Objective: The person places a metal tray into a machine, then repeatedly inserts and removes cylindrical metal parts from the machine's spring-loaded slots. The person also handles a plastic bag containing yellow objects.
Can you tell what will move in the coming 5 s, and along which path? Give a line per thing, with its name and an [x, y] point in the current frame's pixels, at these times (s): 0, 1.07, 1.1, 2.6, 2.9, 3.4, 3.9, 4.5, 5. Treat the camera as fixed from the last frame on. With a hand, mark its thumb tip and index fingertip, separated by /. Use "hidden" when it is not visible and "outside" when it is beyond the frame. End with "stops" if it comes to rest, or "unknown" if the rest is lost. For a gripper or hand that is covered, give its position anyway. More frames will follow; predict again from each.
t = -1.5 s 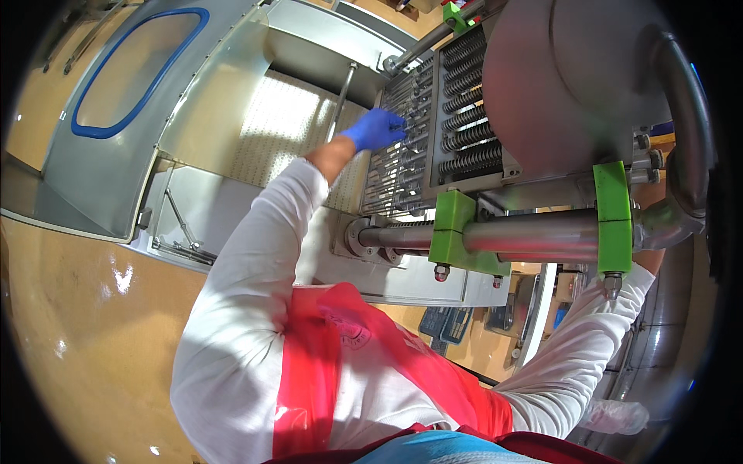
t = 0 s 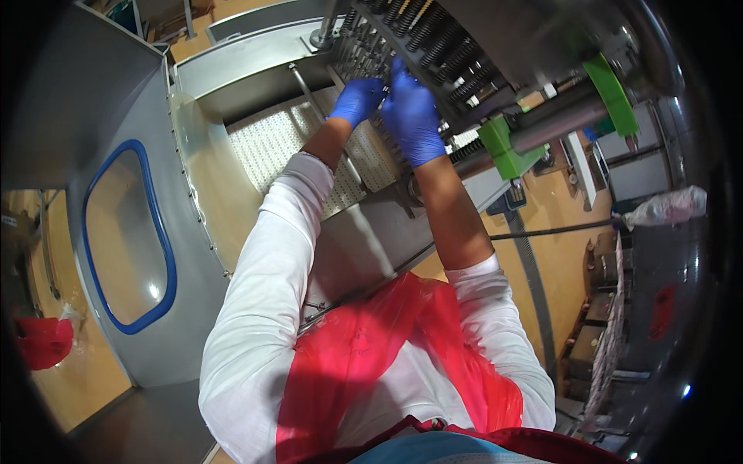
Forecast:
left hand: [384, 91]/[382, 86] [355, 81]/[353, 73] [352, 79]/[349, 70] outside outside outside/[364, 459] outside outside outside
right hand: [395, 93]/[400, 58] [381, 230]/[377, 219] [378, 238]/[373, 228] [307, 368]/[306, 361] [264, 402]/[258, 398] outside outside outside outside

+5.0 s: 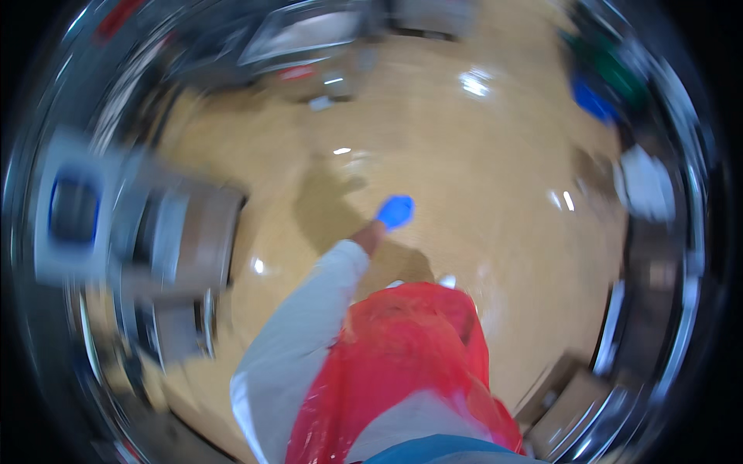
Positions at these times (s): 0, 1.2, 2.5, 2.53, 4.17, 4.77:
left hand: [408, 209]/[407, 212] [560, 62]/[561, 63] [674, 82]/[677, 79] [673, 82]/[677, 80] unknown
right hand: [475, 360]/[469, 363] [590, 195]/[589, 198] [665, 133]/[666, 134] [666, 132]/[667, 133] [684, 106]/[685, 107] unknown

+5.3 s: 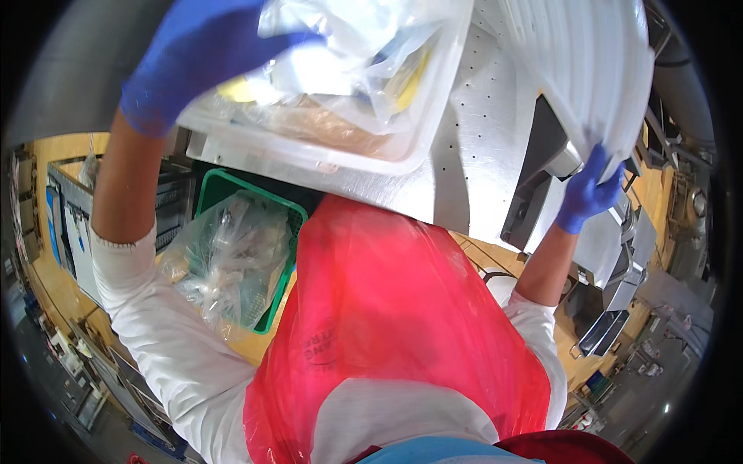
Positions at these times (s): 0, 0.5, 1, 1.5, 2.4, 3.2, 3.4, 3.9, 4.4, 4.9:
translucent plastic storage bin: [331, 99] [331, 99] [330, 101] [358, 98] [355, 94] [355, 105] [353, 101] [349, 114] [354, 74] [348, 97]
white ribbed bin lid: [586, 70] [492, 87] [502, 77] stops
clear plastic bag with white contents: [342, 46] [320, 14] [288, 30] [296, 36] [277, 6] [260, 35] [258, 28] [267, 38] [258, 10] [286, 15]
yellow plastic scoop: [409, 84] [409, 84] [409, 84] [409, 84] [412, 47] [406, 74] [416, 72] [431, 43] stops
left hand: [317, 21]/outside [408, 54]/[426, 47] [354, 58]/[368, 51] [403, 78]/[423, 65] [367, 64]/[369, 58] [347, 93]/[358, 91] [361, 97]/[374, 91] [392, 68]/[391, 62] [366, 40]/[359, 33] [415, 43]/[430, 39]
right hand: [594, 147]/[605, 148] [529, 181]/[525, 164] [449, 122]/[438, 104] [467, 125]/[465, 122] [455, 131]/[462, 132] [460, 141]/[467, 142] [458, 139]/[465, 142] [467, 137]/[475, 138] [451, 133]/[462, 133] [459, 127]/[461, 120]

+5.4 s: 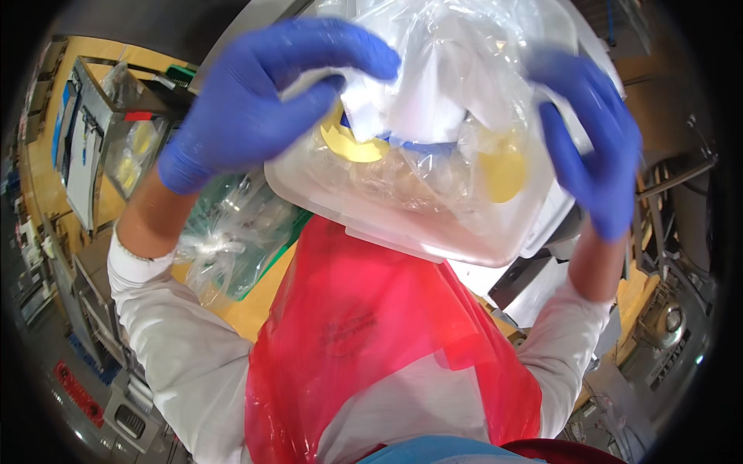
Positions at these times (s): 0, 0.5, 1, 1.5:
translucent plastic storage bin: [412, 145] [427, 107] [400, 104] [395, 100]
clear plastic bag with white contents: [435, 75] [483, 67] [497, 61] [494, 43]
left hand: [334, 85]/[375, 59] [315, 101]/[301, 81] [310, 100]/[300, 84] [317, 91]/[311, 74]
right hand: [549, 107]/[535, 78] [480, 122]/[474, 96] [406, 84]/[371, 46] [426, 93]/[407, 71]

